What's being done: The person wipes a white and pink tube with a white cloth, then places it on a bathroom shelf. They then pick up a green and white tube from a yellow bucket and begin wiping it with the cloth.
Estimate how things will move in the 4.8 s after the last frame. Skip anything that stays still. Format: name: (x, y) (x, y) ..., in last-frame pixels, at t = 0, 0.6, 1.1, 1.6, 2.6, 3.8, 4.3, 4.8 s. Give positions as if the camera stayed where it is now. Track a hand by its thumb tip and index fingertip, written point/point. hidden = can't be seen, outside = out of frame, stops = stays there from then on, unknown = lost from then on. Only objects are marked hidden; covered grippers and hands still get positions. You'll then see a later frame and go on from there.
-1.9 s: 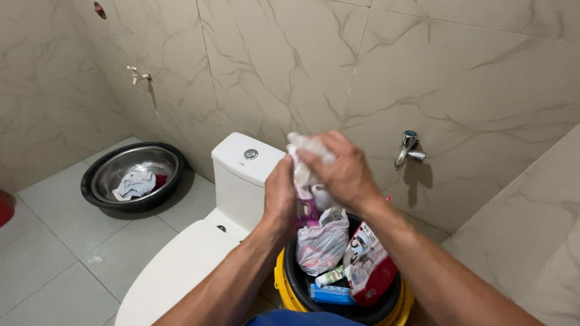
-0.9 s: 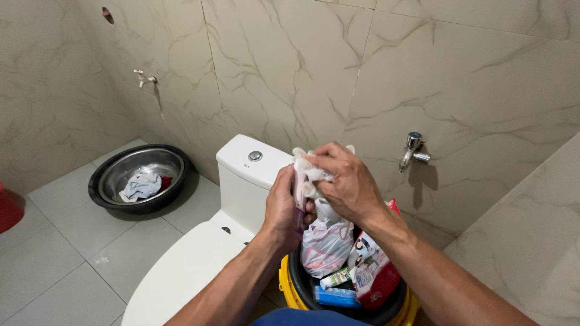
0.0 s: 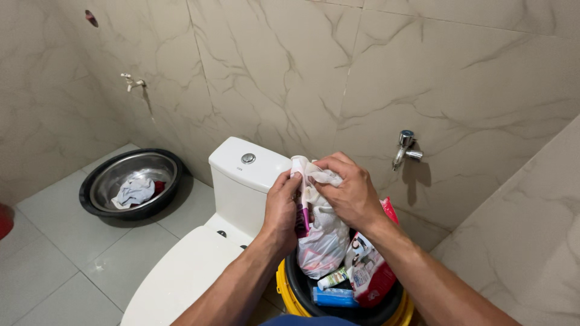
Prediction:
white and pink tube: (301, 197) (322, 180) (340, 158) (325, 155) (330, 144) (334, 147) stops
white cloth: (319, 190) (343, 175) (358, 149) (340, 143) (351, 140) (354, 138) (350, 137) (348, 141)
left hand: (297, 173)/(306, 166) (322, 158)/(327, 155) (339, 138)/(339, 138) (320, 132)/(324, 133) (324, 128)/(327, 124) (329, 132)/(329, 126) (331, 134)/(332, 128) (328, 134)/(328, 129)
right hand: (313, 178)/(314, 166) (338, 164)/(343, 156) (355, 135)/(358, 129) (331, 132)/(333, 123) (343, 124)/(345, 118) (349, 123)/(349, 114) (346, 125)/(341, 116) (343, 135)/(337, 124)

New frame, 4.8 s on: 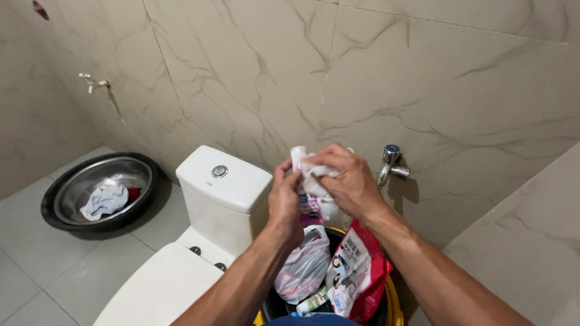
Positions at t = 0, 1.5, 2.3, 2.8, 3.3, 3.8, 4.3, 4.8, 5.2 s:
white and pink tube: (305, 188) (275, 162) (299, 173) (306, 180) (304, 173) (298, 180) (303, 184) (307, 188) (304, 183)
white cloth: (320, 182) (313, 203) (331, 179) (329, 171) (327, 182) (323, 190) (325, 178) (320, 177) (324, 187)
left hand: (297, 170)/(298, 161) (260, 153)/(268, 147) (289, 160)/(297, 154) (299, 163)/(309, 154) (307, 171)/(304, 159) (300, 173)/(293, 155) (300, 173)/(292, 155) (305, 173)/(299, 162) (300, 176)/(296, 158)
right hand: (315, 175)/(306, 161) (313, 199)/(293, 188) (326, 162)/(319, 148) (323, 152)/(321, 137) (320, 168)/(309, 155) (314, 174)/(302, 162) (322, 156)/(318, 144) (316, 162)/(311, 147) (315, 166)/(315, 155)

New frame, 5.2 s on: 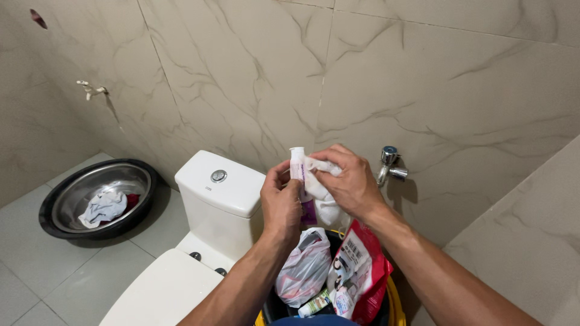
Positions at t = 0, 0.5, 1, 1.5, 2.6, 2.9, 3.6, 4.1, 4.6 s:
white and pink tube: (302, 186) (314, 186) (312, 185) (321, 194) (299, 175) (291, 166) (295, 171) (303, 184) (303, 187)
white cloth: (322, 189) (331, 180) (334, 189) (331, 177) (339, 206) (325, 204) (335, 186) (335, 184) (329, 178)
left hand: (298, 179)/(294, 161) (313, 181)/(307, 163) (313, 182)/(305, 165) (320, 186)/(314, 170) (292, 171)/(283, 157) (290, 163)/(276, 152) (285, 166)/(285, 156) (293, 172)/(306, 176) (292, 166)/(310, 169)
right hand: (313, 169)/(312, 157) (324, 163)/(326, 151) (328, 172)/(321, 159) (328, 166)/(320, 151) (331, 196)/(322, 186) (325, 198)/(312, 185) (328, 170)/(325, 158) (329, 168)/(321, 153) (323, 160)/(316, 147)

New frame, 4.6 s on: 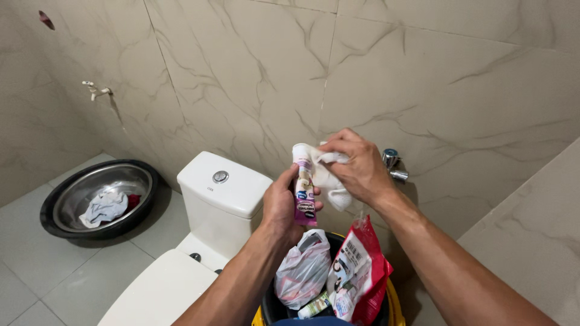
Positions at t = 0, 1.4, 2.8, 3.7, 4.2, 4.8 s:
white and pink tube: (304, 186) (300, 197) (274, 191) (259, 189) (269, 231) (236, 221)
white cloth: (330, 177) (320, 185) (298, 210) (304, 225) (323, 262) (312, 310)
left hand: (294, 165)/(311, 168) (291, 179)/(306, 181) (270, 160)/(287, 168) (244, 170)/(266, 172) (261, 211)/(275, 217) (227, 202)/(240, 210)
right hand: (324, 159)/(318, 146) (320, 168)/(310, 154) (290, 185)/(284, 176) (295, 202)/(295, 190) (323, 236)/(333, 232) (289, 216)/(291, 211)

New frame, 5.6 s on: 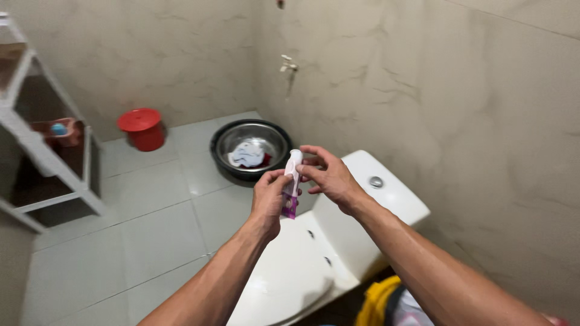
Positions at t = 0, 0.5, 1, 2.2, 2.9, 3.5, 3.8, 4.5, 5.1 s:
white and pink tube: (292, 183) (167, 172) (59, 163) (6, 50) (12, 18) (25, 7) (29, 6) (27, 14) (34, 38)
left hand: (289, 175)/(290, 172) (162, 175)/(162, 168) (57, 169)/(61, 167) (4, 59)/(8, 59) (15, 31)/(18, 30) (28, 17)/(25, 17) (27, 9)/(27, 13) (28, 15)/(26, 16) (39, 40)/(30, 41)
right hand: (301, 167)/(302, 150) (174, 156)/(187, 138) (74, 147)/(93, 131) (19, 47)/(32, 31) (24, 21)/outside (41, 11)/outside (42, 9)/outside (36, 22)/(32, 20) (46, 46)/(38, 43)

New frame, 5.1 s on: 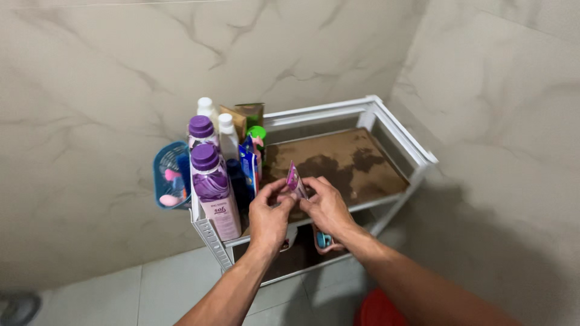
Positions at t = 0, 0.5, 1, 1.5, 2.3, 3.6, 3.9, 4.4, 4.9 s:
white and pink tube: (296, 182) (276, 189) (274, 180) (271, 178) (263, 176) (271, 170) (265, 170) (265, 170) hidden
left hand: (292, 197)/(287, 182) (261, 220)/(255, 211) (273, 208)/(263, 196) (277, 208)/(263, 195) (274, 205)/(260, 193) (277, 205)/(264, 196) (272, 205)/(261, 197) (262, 197)/(260, 195) (196, 207)/(196, 202)
right hand: (298, 202)/(298, 185) (271, 207)/(270, 197) (271, 199)/(270, 188) (271, 196)/(270, 186) (267, 195)/(265, 187) (274, 185)/(274, 178) (271, 189)/(273, 180) (281, 177)/(285, 172) (229, 181)/(234, 180)

